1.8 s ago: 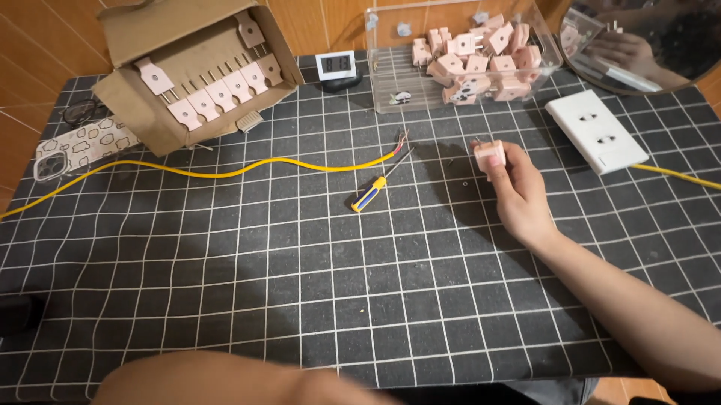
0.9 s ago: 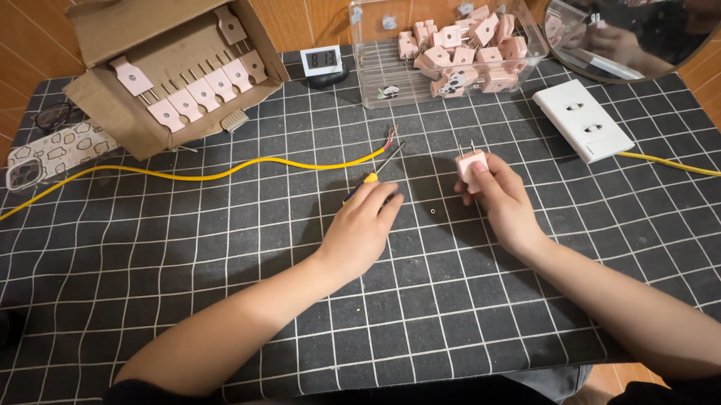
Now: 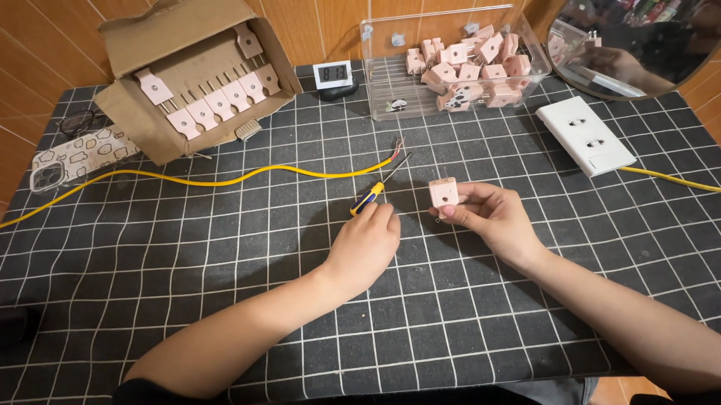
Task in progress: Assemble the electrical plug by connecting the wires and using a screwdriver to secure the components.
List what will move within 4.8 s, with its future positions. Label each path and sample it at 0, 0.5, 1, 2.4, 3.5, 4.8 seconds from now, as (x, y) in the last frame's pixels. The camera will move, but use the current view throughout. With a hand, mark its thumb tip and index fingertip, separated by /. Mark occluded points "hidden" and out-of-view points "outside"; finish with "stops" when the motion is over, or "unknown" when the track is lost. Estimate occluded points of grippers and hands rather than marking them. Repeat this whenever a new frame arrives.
pink two-pin plug: (444, 195) (437, 200) (431, 211) (424, 219) (403, 192) (431, 227)
left hand: (383, 229)/(388, 223) (417, 225)/(418, 223) (422, 227)/(429, 224) (425, 230)/(425, 209) (398, 195)/(399, 181) (428, 231)/(425, 212)
right hand: (440, 210)/(438, 190) (433, 221)/(436, 202) (430, 233)/(435, 216) (431, 241)/(428, 225) (448, 205)/(446, 187) (438, 219)/(430, 231)

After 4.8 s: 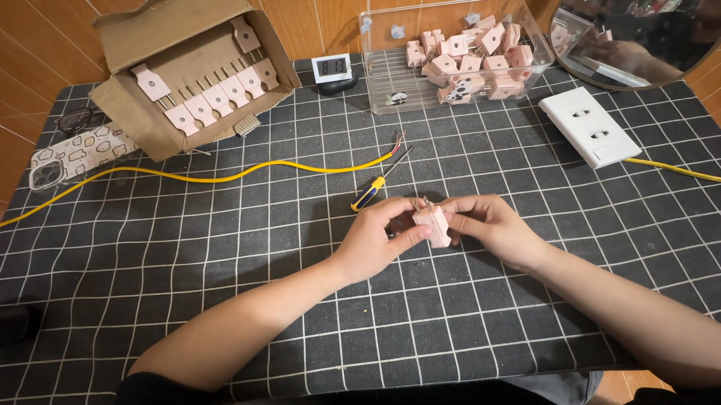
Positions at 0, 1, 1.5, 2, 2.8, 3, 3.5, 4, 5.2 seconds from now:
pink two-pin plug: (433, 224) (479, 168) (477, 168) (471, 172) (466, 175) (467, 173) (475, 173) stops
yellow and blue screwdriver: (376, 185) (373, 181) (400, 207) (399, 206) (397, 198) (397, 199) (403, 205) stops
left hand: (429, 228)/(426, 209) (382, 185)/(383, 169) (406, 212)/(411, 196) (404, 208)/(408, 196) (403, 200)/(403, 188) (401, 203)/(406, 190) (404, 207)/(406, 199) (404, 205)/(412, 189) (401, 206)/(411, 197)
right hand: (440, 217)/(432, 228) (470, 180)/(471, 171) (470, 182)/(473, 170) (461, 188)/(472, 177) (454, 194)/(473, 180) (456, 191)/(475, 178) (460, 187)/(485, 176) stops

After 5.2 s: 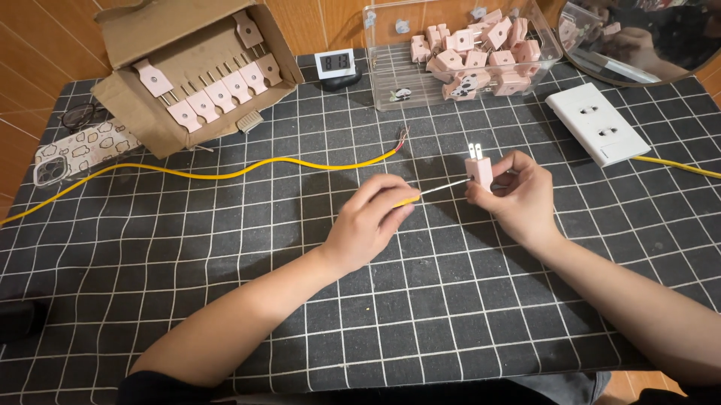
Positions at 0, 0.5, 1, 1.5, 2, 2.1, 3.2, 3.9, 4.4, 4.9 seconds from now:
pink two-pin plug: (479, 172) (482, 172) (479, 172) (479, 170) (478, 173) (476, 175) (483, 173) (484, 178) (480, 175) (497, 167)
yellow and blue screwdriver: (408, 199) (409, 195) (406, 194) (408, 196) (408, 198) (409, 197) (414, 210) (416, 220) (412, 207) (422, 213)
left hand: (407, 202)/(417, 192) (406, 199)/(414, 192) (405, 197)/(412, 182) (401, 197)/(408, 182) (405, 201)/(412, 192) (407, 201)/(416, 191) (414, 218)/(421, 200) (420, 229)/(426, 209) (417, 217)/(418, 195) (423, 221)/(427, 209)
right hand: (463, 186)/(489, 177) (465, 186)/(491, 174) (466, 185)/(491, 172) (465, 182)/(492, 172) (465, 186)/(491, 178) (464, 188)/(489, 178) (462, 178)/(462, 162) (475, 181)/(473, 163) (487, 160)/(461, 155) (510, 145)/(473, 153)

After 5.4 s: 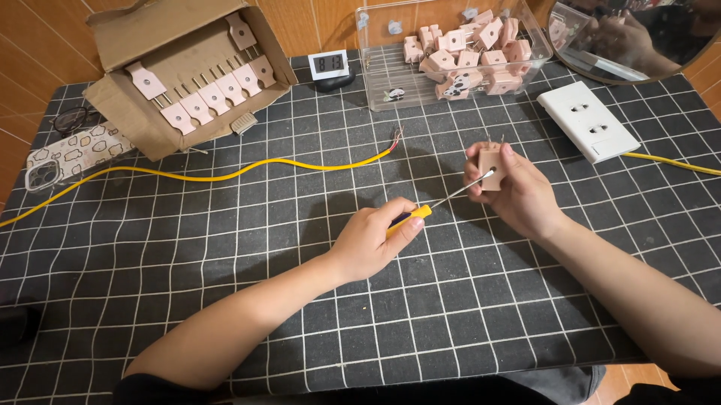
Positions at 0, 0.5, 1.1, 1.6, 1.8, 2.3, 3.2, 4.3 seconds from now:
pink two-pin plug: (491, 168) (488, 168) (480, 170) (473, 180) (475, 181) (471, 198) (495, 168) (477, 179)
yellow and blue screwdriver: (419, 214) (417, 214) (417, 216) (410, 214) (411, 218) (402, 226) (412, 199) (416, 228)
left hand: (418, 221)/(418, 221) (418, 221)/(420, 215) (419, 223)/(428, 208) (415, 220)/(415, 206) (420, 221)/(419, 213) (415, 230)/(411, 241) (410, 205)/(432, 207) (417, 237)/(419, 219)
right hand: (506, 144)/(469, 151) (506, 148)/(468, 152) (483, 167)/(457, 161) (472, 182)/(456, 181) (473, 184)/(462, 176) (464, 205)/(459, 188) (522, 142)/(470, 148) (475, 170)/(458, 187)

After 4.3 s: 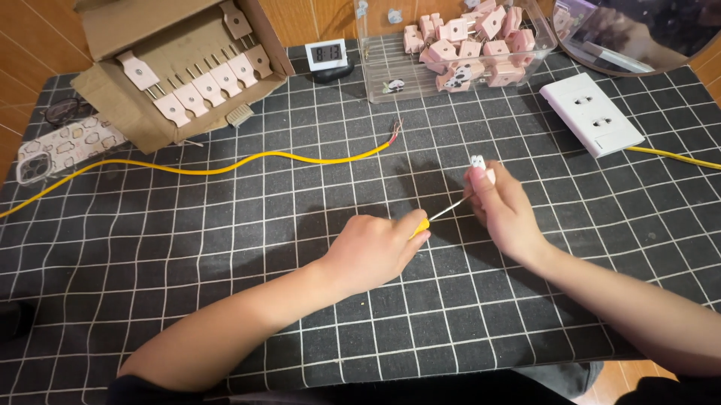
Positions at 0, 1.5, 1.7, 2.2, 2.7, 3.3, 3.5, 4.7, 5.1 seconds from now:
pink two-pin plug: (481, 175) (483, 188) (466, 193) (490, 163) (450, 210) (267, 76) (190, 76) (170, 63) (169, 66)
yellow and blue screwdriver: (419, 226) (406, 238) (407, 226) (401, 205) (402, 217) stops
left hand: (419, 235)/(422, 216) (424, 219)/(438, 250) (416, 228)/(410, 228) (410, 211)/(402, 194) (427, 218)/(434, 192) (269, 87)/(260, 70) (189, 101)/(180, 71) (201, 86)/(196, 86) (207, 95)/(202, 82)
right hand: (479, 167)/(462, 184) (474, 192)/(470, 174) (458, 194)/(457, 186) (478, 165)/(476, 153) (437, 230)/(446, 189) (442, 241)/(452, 190) (442, 241)/(445, 199) (435, 239)/(427, 217) (434, 246)/(426, 227)

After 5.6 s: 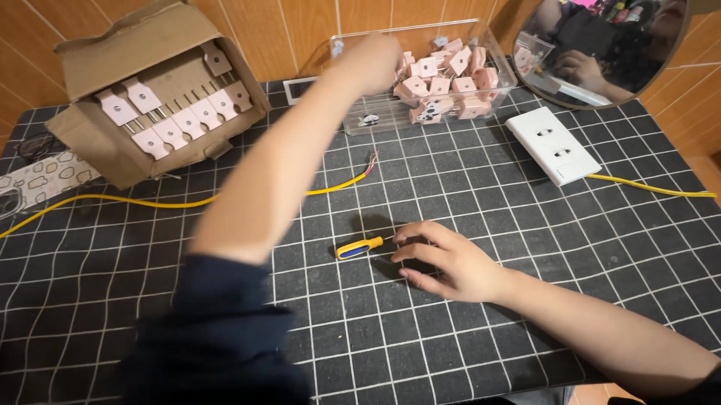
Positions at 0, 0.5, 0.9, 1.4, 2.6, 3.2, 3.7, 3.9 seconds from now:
yellow and blue screwdriver: (371, 243) (371, 243) (371, 243) (371, 243) (374, 255) (375, 263) (359, 254) (352, 255)
pink two-pin plug: (399, 70) (394, 82) (386, 89) (375, 99) (424, 247) (435, 240) (428, 238) (422, 236)
left hand: (391, 83)/(392, 84) (373, 87)/(385, 87) (373, 77)/(381, 65) (358, 91)/(363, 90) (375, 266)/(380, 240) (368, 268)/(381, 250) (360, 260)/(374, 241) (353, 257)/(372, 239)
right hand: (403, 275)/(396, 261) (406, 273)/(401, 264) (406, 270)/(402, 264) (407, 263)/(404, 259) (442, 222)/(420, 206) (457, 214)/(424, 198) (453, 216)/(424, 198) (442, 214)/(424, 196)

